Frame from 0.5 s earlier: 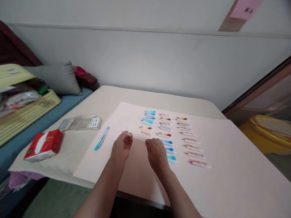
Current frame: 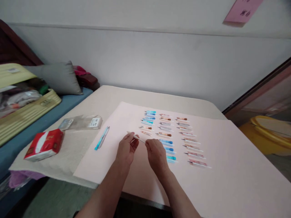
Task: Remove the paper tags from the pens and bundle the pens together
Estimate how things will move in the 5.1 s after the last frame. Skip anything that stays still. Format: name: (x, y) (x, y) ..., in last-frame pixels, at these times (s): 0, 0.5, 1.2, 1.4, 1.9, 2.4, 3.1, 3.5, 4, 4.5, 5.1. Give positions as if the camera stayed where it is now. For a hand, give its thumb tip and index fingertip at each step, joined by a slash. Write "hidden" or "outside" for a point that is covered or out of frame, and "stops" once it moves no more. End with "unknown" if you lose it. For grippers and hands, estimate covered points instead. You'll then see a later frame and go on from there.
pink patterned pen barrel: (146, 133) (146, 133) (146, 133) (146, 133) (145, 133) (140, 140) (137, 144) (139, 139) (137, 138) (138, 139) (138, 140)
pale pink pen grip section: (133, 135) (131, 135) (136, 138) (136, 139) (126, 135) (121, 132) (117, 132) (120, 132) (126, 132) (128, 133) (129, 132)
thin pen refill: (141, 140) (140, 140) (143, 142) (142, 142) (132, 137) (128, 135) (125, 134) (129, 135) hidden hidden hidden
left hand: (133, 134)/(134, 133) (132, 133)/(131, 133) (139, 137)/(138, 138) (137, 138)/(136, 139) (127, 134)/(126, 134) (122, 132)/(121, 132) (118, 131)/(118, 131) (122, 131)/(122, 132) (128, 131)/(128, 132) (130, 131)/(130, 132) (132, 130)/(132, 132)
right hand: (148, 143)/(146, 147) (148, 143)/(146, 146) (147, 143)/(145, 146) (145, 143)/(144, 146) (151, 140)/(149, 133) (148, 139)/(144, 140) (144, 146)/(141, 146) (146, 142)/(143, 143) (144, 142)/(140, 140) stops

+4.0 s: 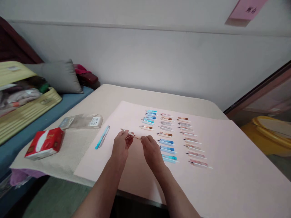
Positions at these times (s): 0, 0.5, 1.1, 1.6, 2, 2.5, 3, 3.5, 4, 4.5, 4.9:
left hand: (128, 131)/(128, 131) (131, 131)/(131, 131) (133, 130)/(133, 131) (132, 131)/(130, 129) (130, 130)/(127, 127) (130, 129)/(127, 126) (131, 130)/(128, 126) (131, 129)/(127, 126) (130, 129)/(127, 127) (130, 129)/(127, 126) (132, 130)/(128, 124)

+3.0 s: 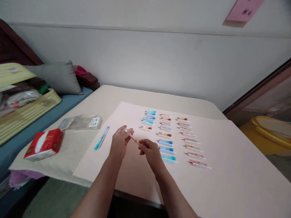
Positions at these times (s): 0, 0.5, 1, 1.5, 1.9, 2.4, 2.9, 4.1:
right hand: (140, 144)/(138, 143) (141, 144)/(139, 143) (141, 144)/(139, 143) (140, 145)/(139, 144) (141, 145)/(139, 144) (139, 145)/(138, 145) (136, 147)/(137, 143) (134, 156)/(133, 143)

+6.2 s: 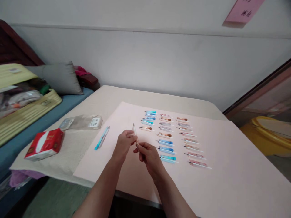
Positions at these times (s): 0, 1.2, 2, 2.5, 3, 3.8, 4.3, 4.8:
pink patterned pen barrel: (137, 142) (107, 132) (104, 140) stops
pale pink pen grip section: (135, 130) (110, 128) stops
cream pen grip section: (145, 130) (145, 130) (145, 130) (145, 130) (142, 130) (135, 140) (130, 136) (129, 136)
thin pen refill: hidden hidden hidden hidden hidden hidden (141, 129) (138, 138)
left hand: (137, 136)/(135, 133) (106, 133)/(107, 134) (131, 132)/(130, 132) (131, 136)/(129, 136) (132, 138)/(130, 137) (131, 135)/(129, 136) (126, 134)/(125, 134) (125, 134)/(124, 133)
right hand: (138, 144)/(136, 146) (139, 145)/(138, 145) (145, 144)/(143, 145) (149, 131)/(148, 132) (147, 132)/(147, 132) (155, 129)/(154, 130) (150, 132)/(149, 133) (149, 142)/(148, 147)

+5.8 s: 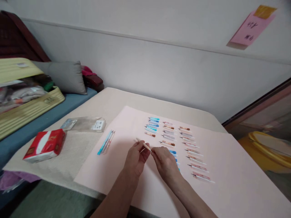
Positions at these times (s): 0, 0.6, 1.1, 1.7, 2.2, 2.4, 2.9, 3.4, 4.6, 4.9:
peach pen barrel with brown end: (151, 134) (151, 134) (151, 134) (148, 134) (155, 152) (153, 151) (151, 151) stops
cream pen grip section: (143, 144) (140, 143) (140, 144) (135, 142) (135, 143) (135, 143) (138, 142) (140, 141) (144, 139) (142, 137)
thin pen refill: (150, 150) (147, 147) (147, 148) (142, 144) (143, 145) (144, 146) hidden hidden hidden hidden
left hand: (143, 142)/(143, 142) (143, 142)/(142, 142) (142, 143)/(140, 144) (135, 141)/(134, 141) (135, 142)/(134, 142) (137, 142)/(135, 142) (142, 141)/(141, 143) (144, 140)/(144, 142) (148, 142)/(146, 136) (148, 141)/(147, 139)
right hand: (153, 152)/(151, 154) (151, 148)/(150, 151) (151, 148)/(152, 152) (151, 136)/(152, 137) (159, 155)/(156, 155) (157, 155)/(153, 155) (158, 154)/(154, 156) (158, 155)/(154, 156) (154, 158)/(152, 163) (155, 159)/(153, 165)

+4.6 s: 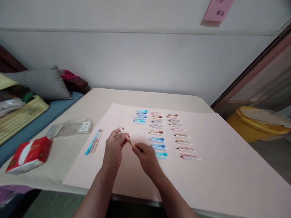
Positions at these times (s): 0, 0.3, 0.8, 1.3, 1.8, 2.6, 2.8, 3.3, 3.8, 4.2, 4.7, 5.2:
peach pen barrel with brown end: (131, 143) (131, 143) (131, 143) (132, 145) (135, 149) (133, 148) (133, 145) (130, 144) stops
left hand: (125, 133)/(125, 129) (125, 133)/(125, 131) (127, 134)/(126, 129) (128, 135)/(130, 131) (131, 136)/(132, 132) (127, 134)/(129, 131) (127, 133)/(130, 130) (125, 132)/(126, 127) (125, 132)/(123, 128) (124, 132)/(122, 127) stops
right hand: (134, 147)/(133, 152) (135, 148)/(133, 154) (135, 148)/(134, 155) (135, 148)/(131, 139) (137, 148)/(133, 149) (134, 148)/(131, 148) (135, 146)/(132, 147) (133, 147)/(130, 148) stops

